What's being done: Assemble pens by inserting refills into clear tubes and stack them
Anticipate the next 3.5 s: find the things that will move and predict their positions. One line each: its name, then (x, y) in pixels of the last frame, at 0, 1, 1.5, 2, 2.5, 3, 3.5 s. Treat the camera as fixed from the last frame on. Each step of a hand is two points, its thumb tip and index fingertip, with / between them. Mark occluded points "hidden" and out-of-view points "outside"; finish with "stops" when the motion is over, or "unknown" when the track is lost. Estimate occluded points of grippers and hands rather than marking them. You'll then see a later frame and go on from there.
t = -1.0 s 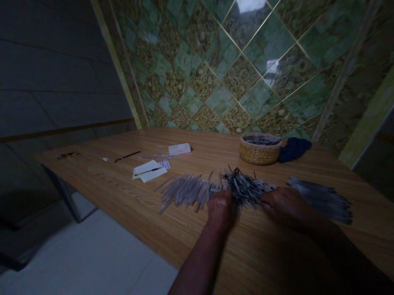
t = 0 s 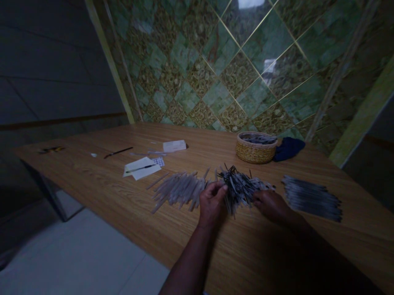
clear pen tube: (225, 202) (227, 209) (227, 209) (211, 186) (212, 186) (233, 207) (236, 206)
thin pen refill: hidden (246, 198) (242, 201) (227, 201) (226, 200) hidden hidden
left hand: (228, 187)/(227, 188) (231, 191)/(229, 195) (230, 191)/(228, 195) (216, 181)/(214, 182) (218, 182)/(217, 183) (234, 191)/(232, 192) (238, 195)/(236, 199)
right hand: (257, 201)/(256, 207) (251, 202)/(248, 205) (246, 203)/(247, 206) (236, 217)/(240, 217) (235, 215)/(239, 216) (236, 219)/(238, 221) (234, 214)/(235, 219)

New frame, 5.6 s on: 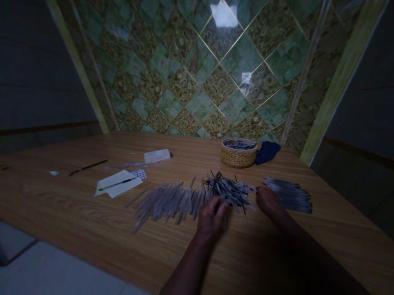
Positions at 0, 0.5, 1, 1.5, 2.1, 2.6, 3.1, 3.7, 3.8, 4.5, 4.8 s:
clear pen tube: (225, 217) (225, 220) (228, 220) (233, 215) (244, 212) (238, 208) (236, 210) stops
left hand: (226, 204)/(226, 208) (225, 202)/(225, 206) (231, 208)/(231, 210) (237, 213)/(235, 218) (243, 217)/(244, 222) (237, 214)/(240, 216) (237, 216)/(237, 222) (236, 216)/(236, 222) (237, 217)/(236, 224) (236, 218)/(232, 223) (236, 216)/(232, 220)
right hand: (261, 196)/(256, 196) (242, 189)/(242, 190) (235, 197)/(233, 193) (237, 196)/(238, 197) (247, 204)/(249, 210) (241, 202)/(241, 206) (240, 205)/(240, 208) (242, 206)/(240, 207) (242, 206)/(241, 208) (236, 202)/(246, 212) (238, 201)/(241, 205)

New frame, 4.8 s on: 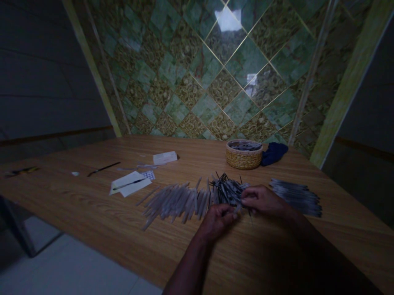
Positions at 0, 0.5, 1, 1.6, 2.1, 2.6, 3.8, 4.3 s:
left hand: (239, 216)/(236, 220) (239, 215)/(235, 220) (239, 216)/(235, 220) (240, 214)/(236, 220) (235, 198)/(236, 203) (237, 198)/(240, 201) (232, 195)/(232, 199) (231, 198)/(233, 200)
right hand: (242, 201)/(245, 205) (240, 202)/(243, 205) (239, 197)/(248, 208) (241, 202)/(245, 207) (242, 185)/(248, 194) (247, 185)/(251, 196) (250, 179)/(250, 187) (243, 193)/(239, 193)

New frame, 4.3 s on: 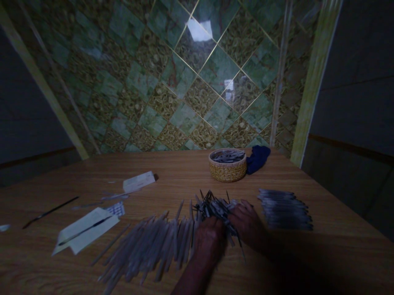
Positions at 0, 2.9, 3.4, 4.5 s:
left hand: (220, 230)/(222, 232) (213, 225)/(213, 227) (215, 225)/(214, 228) (216, 226)/(215, 230)

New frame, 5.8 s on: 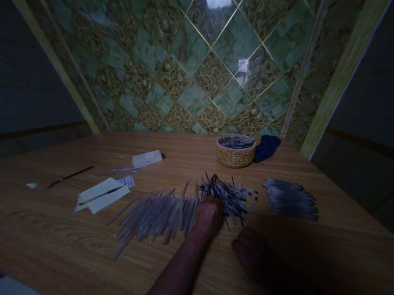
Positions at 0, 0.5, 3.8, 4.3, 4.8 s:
right hand: (236, 249)/(238, 256) (238, 247)/(240, 253) (237, 262)/(232, 250) (233, 262)/(232, 257) (231, 242)/(227, 232)

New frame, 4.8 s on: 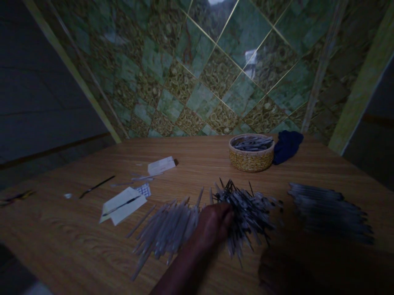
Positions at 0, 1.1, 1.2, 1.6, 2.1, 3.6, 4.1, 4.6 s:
left hand: (230, 216)/(232, 223) (230, 213)/(232, 204) (230, 213)/(232, 204) (231, 214)/(233, 206) (232, 214)/(234, 207) (194, 222)/(199, 222) unknown
right hand: (257, 265)/(251, 251) (244, 209)/(243, 208) (244, 209)/(243, 208) (244, 210)/(243, 210) (245, 209)/(245, 210) (243, 213)/(243, 216) (248, 217)/(242, 220) (248, 217)/(244, 222)

